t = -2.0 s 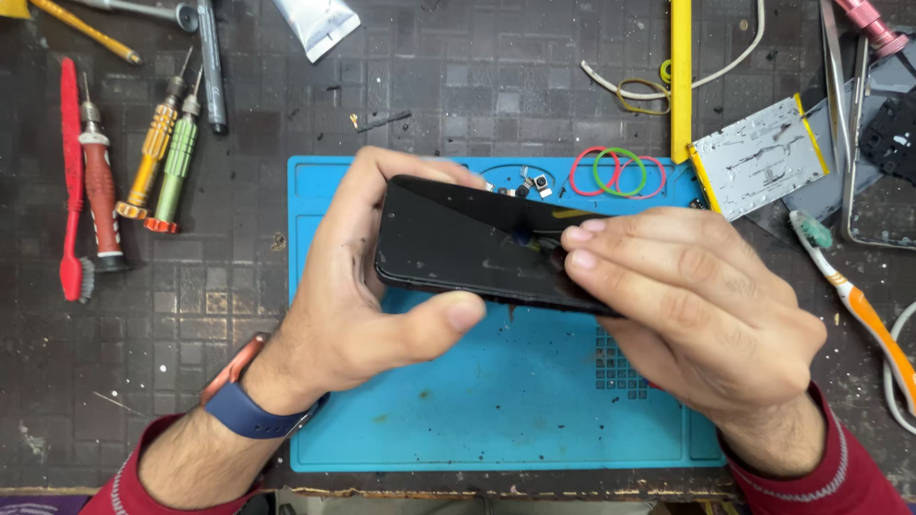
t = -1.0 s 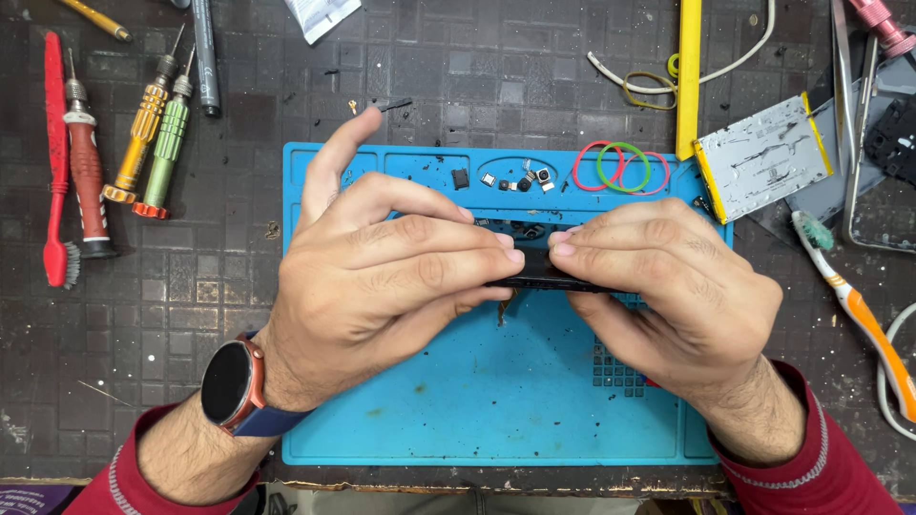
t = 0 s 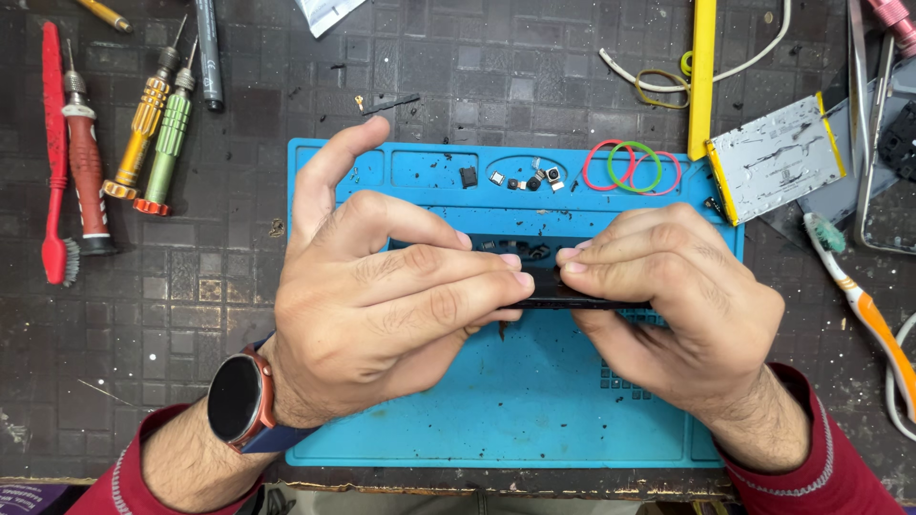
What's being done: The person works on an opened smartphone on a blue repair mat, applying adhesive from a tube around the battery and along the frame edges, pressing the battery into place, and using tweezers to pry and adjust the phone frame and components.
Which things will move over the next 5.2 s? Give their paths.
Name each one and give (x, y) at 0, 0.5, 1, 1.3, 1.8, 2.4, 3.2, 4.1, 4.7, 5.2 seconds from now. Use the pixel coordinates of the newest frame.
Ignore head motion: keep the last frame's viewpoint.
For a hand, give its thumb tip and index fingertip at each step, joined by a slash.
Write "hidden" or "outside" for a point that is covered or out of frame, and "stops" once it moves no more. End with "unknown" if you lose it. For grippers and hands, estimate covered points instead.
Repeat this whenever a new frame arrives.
opened black smartphone: (544, 279) (553, 269) (585, 269) (684, 317) (516, 298) (532, 293) (522, 279) (523, 281) (555, 274) (551, 272)
left hand: (513, 305)/(524, 281) (506, 289)/(512, 265) (492, 287)/(474, 242) (535, 322)/(525, 250) (540, 321)/(529, 271) (537, 326)/(512, 293) (484, 311)/(431, 281) (489, 308)/(465, 264) (472, 292)/(492, 265) (464, 296)/(482, 269)
right hand: (564, 280)/(585, 269) (569, 283)/(629, 197) (583, 260)/(607, 243) (669, 270)/(722, 246) (552, 298)/(570, 270) (565, 298)/(578, 281) (573, 296)/(585, 272) (572, 298)/(584, 274) (606, 291)/(637, 264) (615, 291)/(625, 258)

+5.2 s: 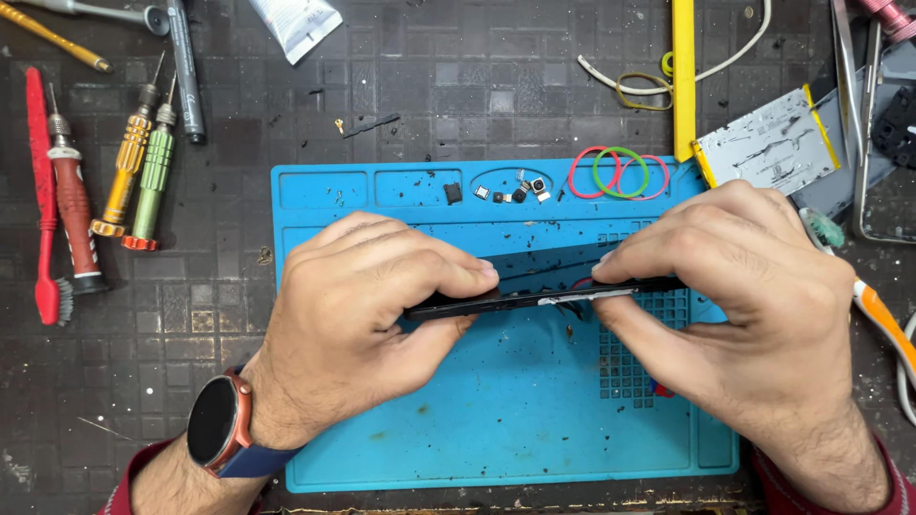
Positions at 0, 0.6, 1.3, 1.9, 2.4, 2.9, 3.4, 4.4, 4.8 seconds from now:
opened black smartphone: (544, 283) (528, 307) (521, 306) (521, 309) (522, 312) (523, 313) (520, 311) (509, 314) (509, 314)
left hand: (458, 311)/(473, 285) (471, 304)/(461, 291) (469, 304)/(450, 265) (490, 372)/(490, 261) (492, 383)/(494, 262) (492, 380)/(495, 261) (489, 367)/(494, 263) (437, 264)/(409, 249) (394, 221)/(352, 239)
right hand: (610, 298)/(618, 266) (900, 142)/(832, 144) (701, 239)/(706, 201) (588, 368)/(580, 252) (586, 367)/(586, 260) (588, 369)/(591, 263) (578, 355)/(584, 253) (724, 160)/(692, 182) (866, 86)/(802, 149)

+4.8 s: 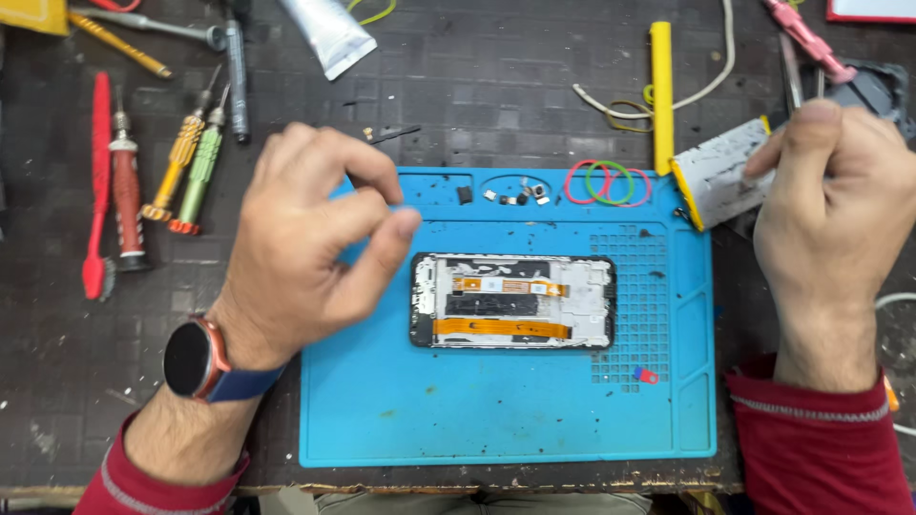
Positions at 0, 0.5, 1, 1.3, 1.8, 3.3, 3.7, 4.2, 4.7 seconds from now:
left hand: (412, 216)/(373, 231) (410, 226)/(387, 234) (366, 156)/(358, 156) (23, 137)/(87, 142) (27, 135)/(96, 144) (460, 384)/(488, 286) (462, 384)/(500, 258) (461, 383)/(494, 253) (465, 369)/(497, 259)
right hand: (815, 118)/(767, 172) (778, 188)/(790, 149) (766, 157)/(763, 154) (862, 140)/(838, 148) (873, 113)/(868, 126) (695, 120)/(713, 106) unknown

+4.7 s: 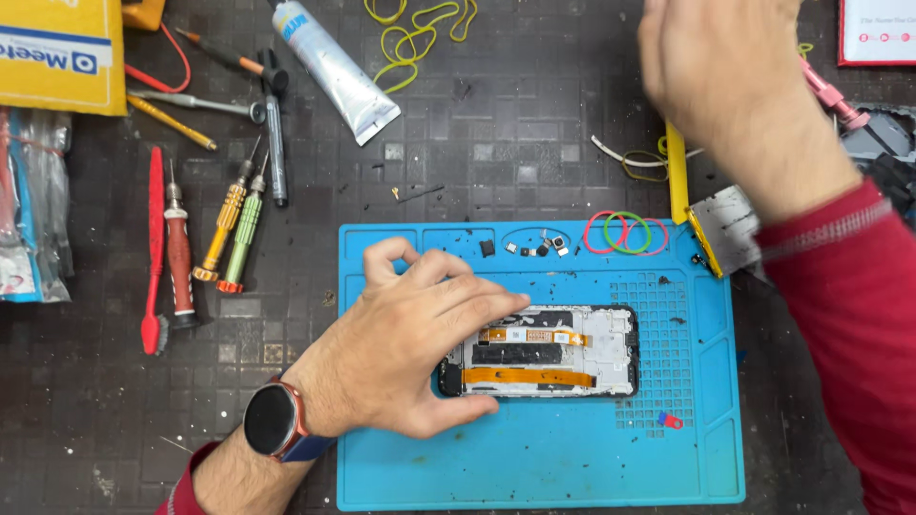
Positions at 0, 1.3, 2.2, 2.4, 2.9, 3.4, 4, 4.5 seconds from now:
opened black smartphone: (537, 352) (537, 352) (537, 352) (537, 352) (537, 352) (537, 352) (544, 359) (547, 369)
yellow adhesive tube: hidden (573, 356) (583, 339) (721, 272) (582, 348) (575, 329) (473, 184) (479, 191)
blue tube cap: hidden (511, 345) (513, 338) (610, 284) (502, 347) (507, 334) (415, 216) (405, 221)
left hand: (489, 409)/(518, 304) (514, 374)/(505, 327) (505, 351)/(503, 326) (498, 331)/(495, 321) (518, 373)/(508, 324) (509, 350)/(495, 326) (420, 224)/(406, 219) (420, 221)/(405, 219)
right hand: (651, 19)/(676, 27) (576, 367)/(592, 341) (605, 334)/(615, 319) (722, 282)/(723, 269) (600, 353)/(605, 326) (600, 356)/(606, 301) (590, 420)/(587, 304) (597, 428)/(603, 337)

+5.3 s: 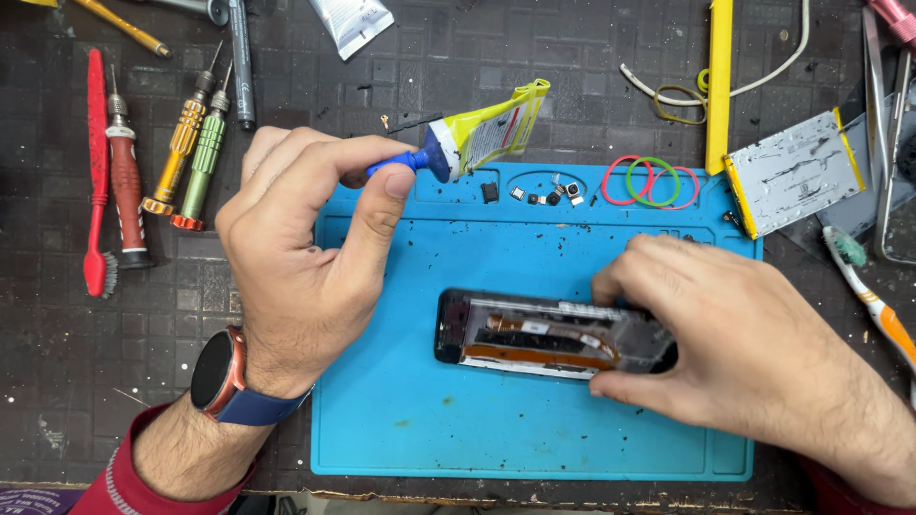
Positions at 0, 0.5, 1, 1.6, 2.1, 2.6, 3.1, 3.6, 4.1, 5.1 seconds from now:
opened black smartphone: (552, 335) (546, 322) (540, 320) (533, 315) (533, 315) (533, 315) (533, 315) (533, 315) (529, 313) (527, 309)
yellow adhesive tube: (485, 133) (533, 185) (556, 256) (644, 349) (741, 297) (709, 237) (621, 267) (524, 315) (495, 330) (519, 336)
blue tube cap: (392, 164) (429, 200) (475, 275) (526, 333) (496, 306) (403, 191) hidden hidden hidden hidden
left hand: (409, 164)/(393, 154) (448, 206)/(440, 181) (484, 303)/(482, 259) (523, 351)/(521, 313) (484, 309)/(468, 298) (413, 198)/(366, 241) (396, 279)/(374, 280) (414, 334)/(395, 302) (455, 385)/(481, 259) (461, 376)/(473, 262)
right hand: (606, 385)/(616, 305) (602, 389)/(595, 267) (593, 378)/(602, 247) (654, 344)/(662, 302) (701, 282)/(719, 248) (688, 248)/(727, 217) (597, 280)/(619, 237) (531, 331)/(530, 304) (509, 344)/(504, 310) (541, 344)/(536, 314)

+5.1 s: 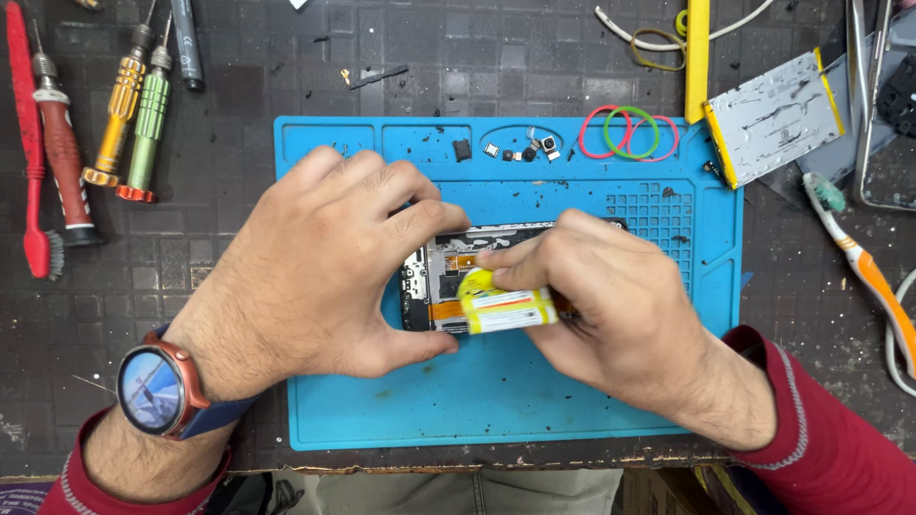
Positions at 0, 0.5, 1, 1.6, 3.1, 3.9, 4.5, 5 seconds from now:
opened black smartphone: (508, 275) (509, 276) (513, 278) (517, 279) (518, 293) (521, 283) (518, 271) (514, 268)
yellow adhesive tube: (501, 302) (507, 310) (561, 294) (588, 263) (533, 262) (585, 253) (552, 312) (515, 294)
left hand: (444, 346)/(451, 228) (445, 348)/(451, 227) (445, 348)/(454, 227) (447, 347)/(453, 222) (446, 351)/(448, 198) (447, 352)/(444, 202) stops
right hand: (524, 310)/(517, 278) (546, 310)/(536, 285) (584, 292)/(577, 268) (616, 268)/(601, 233) (583, 266)/(565, 242) (617, 259)/(599, 230) (552, 295)/(561, 269) (528, 283)/(519, 258)

